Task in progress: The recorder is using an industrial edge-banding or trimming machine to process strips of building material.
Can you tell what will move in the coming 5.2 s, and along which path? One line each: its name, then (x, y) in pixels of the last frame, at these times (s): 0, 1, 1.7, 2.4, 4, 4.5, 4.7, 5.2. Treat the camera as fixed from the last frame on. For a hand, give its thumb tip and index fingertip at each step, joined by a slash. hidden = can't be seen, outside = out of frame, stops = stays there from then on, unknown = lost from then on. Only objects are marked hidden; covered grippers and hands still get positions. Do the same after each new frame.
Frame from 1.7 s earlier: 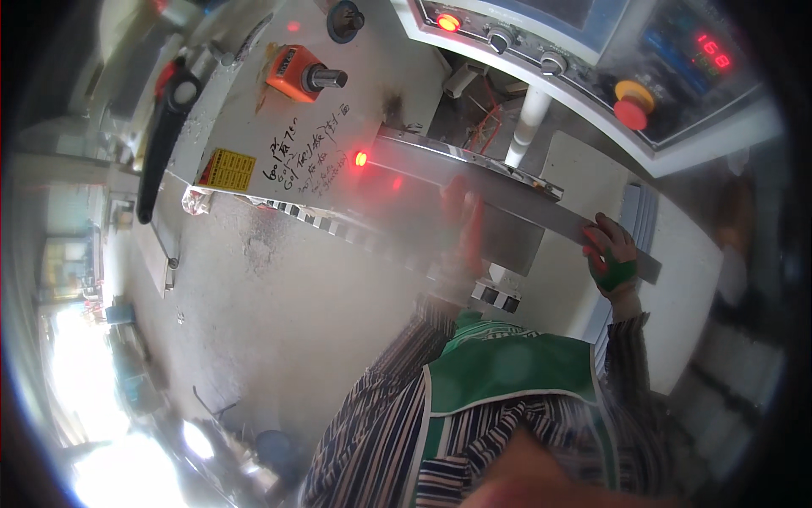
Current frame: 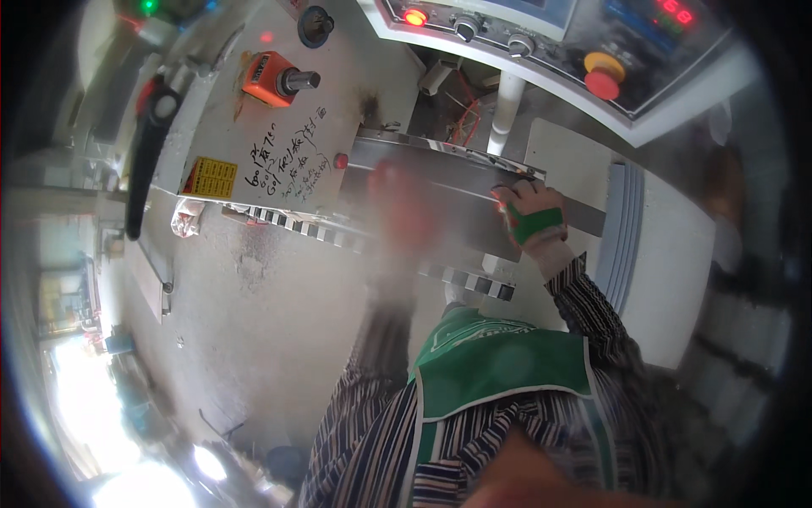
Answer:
long gray strip: (463, 185) (420, 180) (391, 178) (404, 166) hidden hidden hidden hidden
long gray strip: (610, 237) hidden hidden (616, 272) (583, 308) (536, 276) (521, 276) (502, 207)
left hand: (419, 184)/(400, 171) (417, 176)/(410, 160) (436, 295)/(432, 265) (495, 299)/(499, 280) (527, 309)/(531, 287) (508, 266)/(520, 246) (489, 267)/(489, 239) (483, 218)/(457, 193)
right hand: (507, 210)/(499, 193) (520, 199)/(516, 188) (456, 187)/(455, 166) (591, 284)/(612, 271) (553, 369)/(572, 345) (572, 354)/(579, 335) (568, 323)/(566, 301) (555, 240)/(545, 212)

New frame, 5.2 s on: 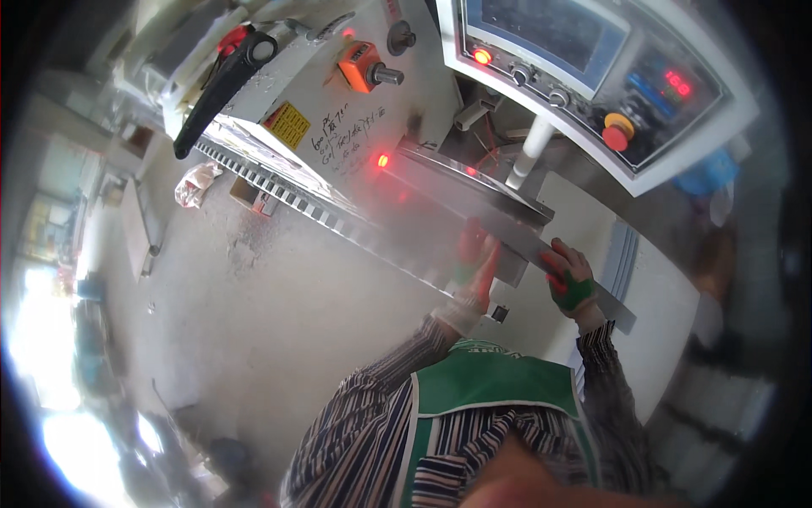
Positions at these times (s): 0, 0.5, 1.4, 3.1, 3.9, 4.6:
long gray strip: (515, 234) (527, 226) (520, 221) (482, 199) (464, 194) (431, 177)
left hand: (494, 245)/(475, 221) (504, 235)/(489, 216) (481, 229)/(471, 212) (412, 189)/(421, 173) (430, 196)/(433, 195) (391, 291)/(394, 276)
right hand: (552, 280)/(549, 252) (567, 272)/(569, 245) (578, 279)/(582, 255) (523, 248)/(522, 232) (519, 245)/(520, 228) (474, 210)/(472, 197)

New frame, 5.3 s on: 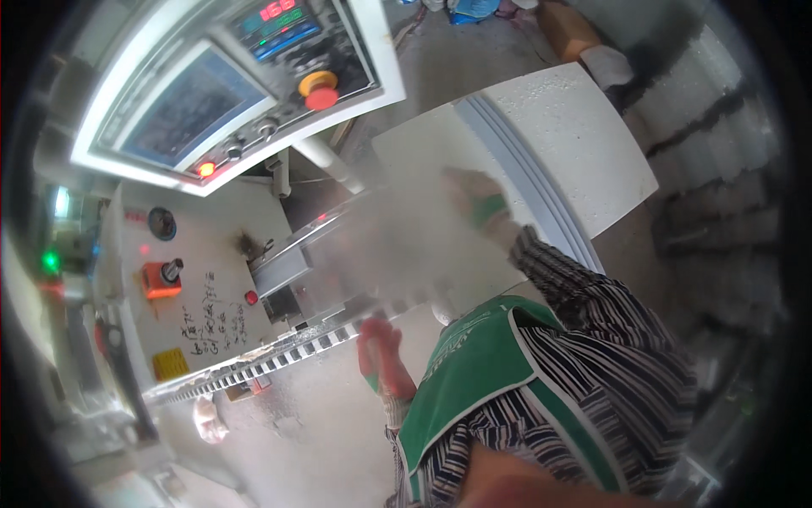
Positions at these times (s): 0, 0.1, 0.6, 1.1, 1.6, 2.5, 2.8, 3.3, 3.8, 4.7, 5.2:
long gray strip: (525, 185) (525, 185) (498, 203) (479, 234) (480, 202) (375, 236) (377, 228) (371, 225) stops
left hand: (372, 339)/(370, 322) (376, 331)/(375, 314) (404, 307)/(401, 291) (407, 305)/(402, 289) (457, 253)/(451, 234) (380, 264)/(356, 257) (378, 241)/(358, 240) (367, 244)/(350, 242) (357, 251)/(345, 248) stops
right hand: (454, 197)/(448, 173) (502, 196)/(508, 167) (510, 237)/(507, 220) (507, 267)/(502, 238) (541, 257)/(541, 222) (454, 217)/(419, 205) (456, 205)/(427, 186) (456, 201)/(435, 185) (470, 196)/(445, 174) (481, 190)/(462, 172) (483, 188)/(466, 174)

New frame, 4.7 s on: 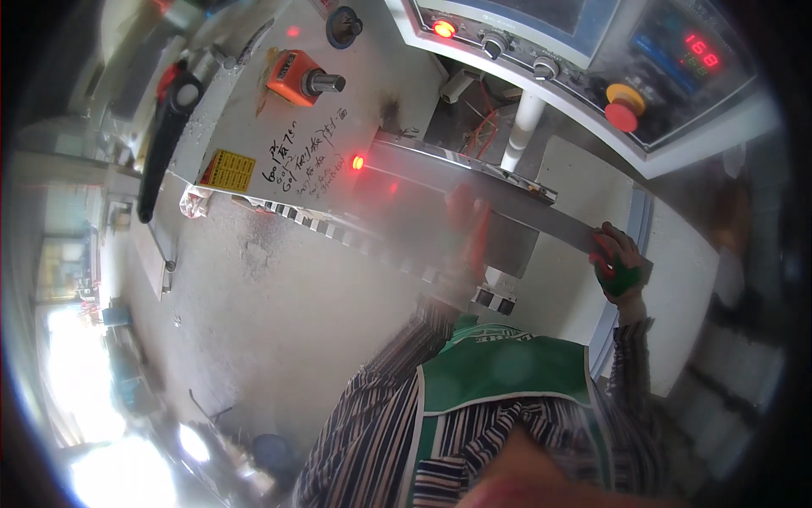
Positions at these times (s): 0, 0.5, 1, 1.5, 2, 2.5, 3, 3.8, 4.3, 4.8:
long gray strip: (518, 206) (520, 204) (503, 195) (473, 189) (466, 186) (436, 190) (425, 174) (421, 171) hidden hidden
long gray strip: (632, 229) (632, 229) (632, 229) (632, 229) (632, 229) (632, 229) (628, 261) (620, 298) (588, 277) (567, 293)
left hand: (482, 214)/(467, 191) (485, 213)/(469, 192) (450, 197)/(441, 185) (459, 199)/(453, 186) (457, 198)/(442, 179) (456, 221)/(447, 195) (416, 289)/(417, 261) (483, 297)/(487, 277) (518, 302)/(521, 284) (533, 294)/(536, 278)
right hand: (596, 261)/(600, 237) (598, 261)/(601, 240) (578, 251)/(576, 238) (528, 228)/(524, 213) (545, 234)/(544, 219) (517, 217)/(517, 198) (481, 191)/(480, 173) (596, 303)/(619, 295) (560, 306)/(574, 293) (557, 342)/(569, 323)

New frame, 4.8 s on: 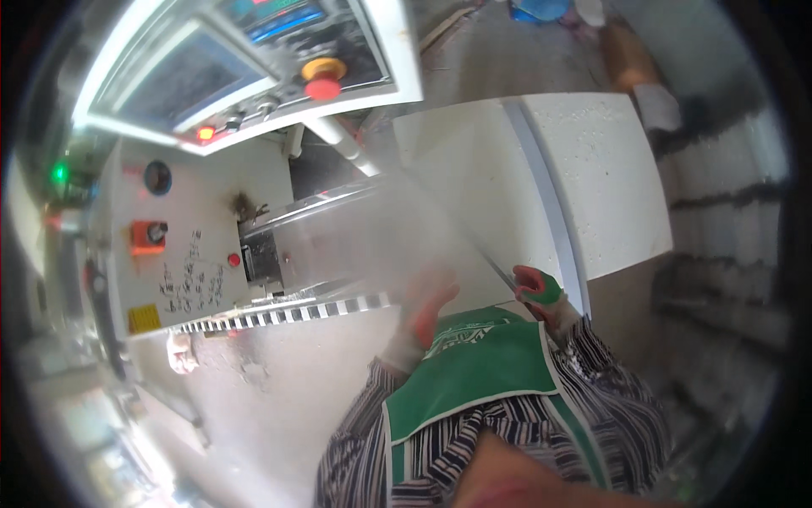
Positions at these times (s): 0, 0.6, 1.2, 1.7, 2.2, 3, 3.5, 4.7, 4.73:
long gray strip: (482, 251) (394, 280) (317, 254) (322, 226) (319, 226) (329, 222) (333, 221) (303, 229) (305, 226)
left hand: (437, 278)/(437, 260) (430, 247)/(445, 229) (351, 250)/(337, 240) (361, 230)/(340, 225) (332, 239)/(320, 230) (335, 240)/(327, 230) (349, 242)/(331, 226) (272, 251)/(274, 244) (268, 251)/(272, 243)
right hand: (515, 296)/(517, 272) (530, 294)/(528, 260) (459, 219)/(433, 188) (468, 207)/(446, 185) (444, 213)/(425, 193) (459, 208)/(440, 187) (459, 207)/(442, 190) (405, 223)/(392, 216) (403, 223)/(390, 217)

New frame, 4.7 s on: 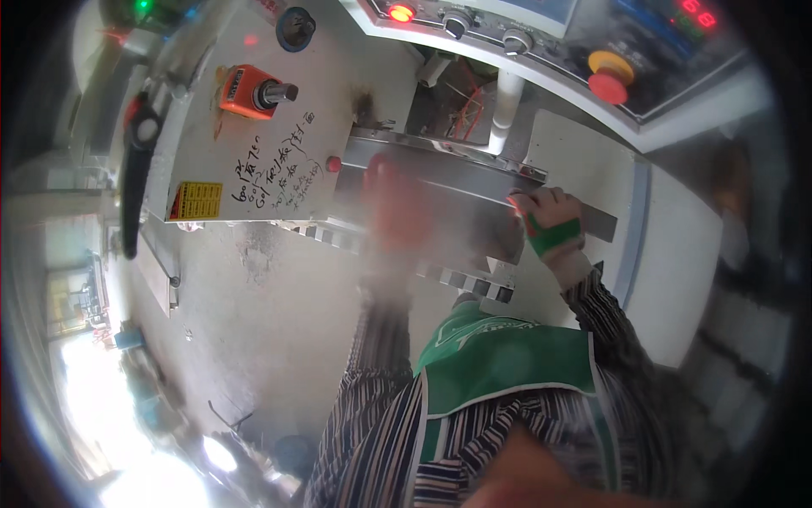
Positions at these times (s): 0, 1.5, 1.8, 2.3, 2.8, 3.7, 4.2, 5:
long gray strip: (473, 182) (459, 177) (414, 162) (371, 154) (359, 146) hidden hidden hidden
long gray strip: (632, 243) (632, 243) (632, 243) (671, 271) (622, 274) (540, 399) (506, 290) (518, 234)
long gray strip: hidden (636, 277) (636, 277) (615, 258) (597, 242) stops
left hand: (386, 173)/(388, 164) (478, 202)/(484, 188) (432, 176)/(436, 164) (382, 156)/(380, 147) (401, 171)/(408, 153) (499, 216)/(515, 210) (475, 218)/(458, 199) (476, 195)/(456, 174)
right hand: (523, 212)/(515, 200) (488, 203)/(482, 184) (591, 262)/(614, 249) (593, 286)/(613, 277) (575, 284)/(581, 272) (600, 301)/(618, 267) (578, 242)/(583, 200) (584, 230)/(583, 199)

